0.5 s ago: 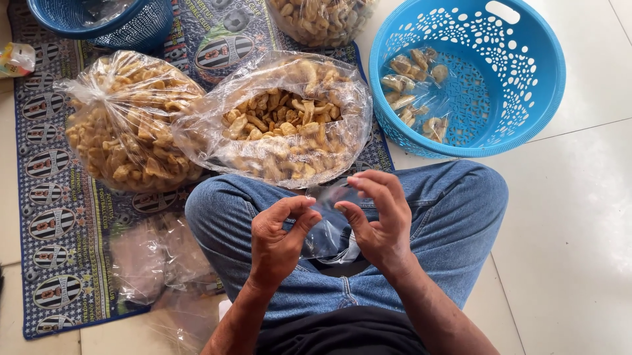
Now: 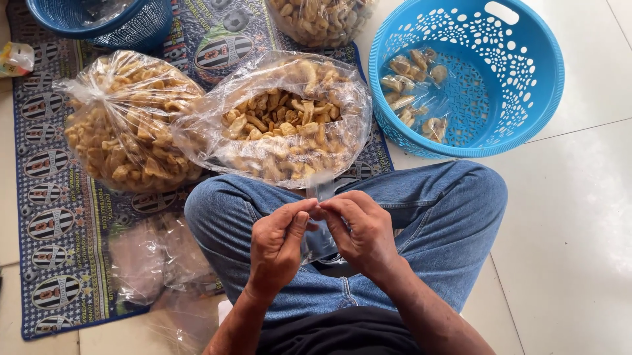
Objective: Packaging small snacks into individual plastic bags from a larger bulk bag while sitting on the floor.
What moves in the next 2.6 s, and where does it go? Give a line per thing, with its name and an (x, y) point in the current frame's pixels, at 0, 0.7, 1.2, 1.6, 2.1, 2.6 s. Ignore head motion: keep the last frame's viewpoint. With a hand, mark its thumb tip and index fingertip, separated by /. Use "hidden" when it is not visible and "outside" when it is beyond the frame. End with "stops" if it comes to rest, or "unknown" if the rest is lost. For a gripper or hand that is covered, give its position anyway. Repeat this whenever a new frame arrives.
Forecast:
small clear plastic bag: (323, 223) (329, 225) (330, 225) (327, 223) (330, 229) (334, 242)
left hand: (307, 211)/(320, 204) (307, 206)/(297, 181) (319, 210)/(303, 177) (315, 207)/(307, 184) (323, 214)/(325, 184) (329, 227)/(335, 231)
right hand: (322, 209)/(322, 206) (336, 207)/(329, 202) (330, 207)/(336, 181) (325, 213)/(330, 205) (332, 205)/(334, 212) (329, 230)/(348, 235)

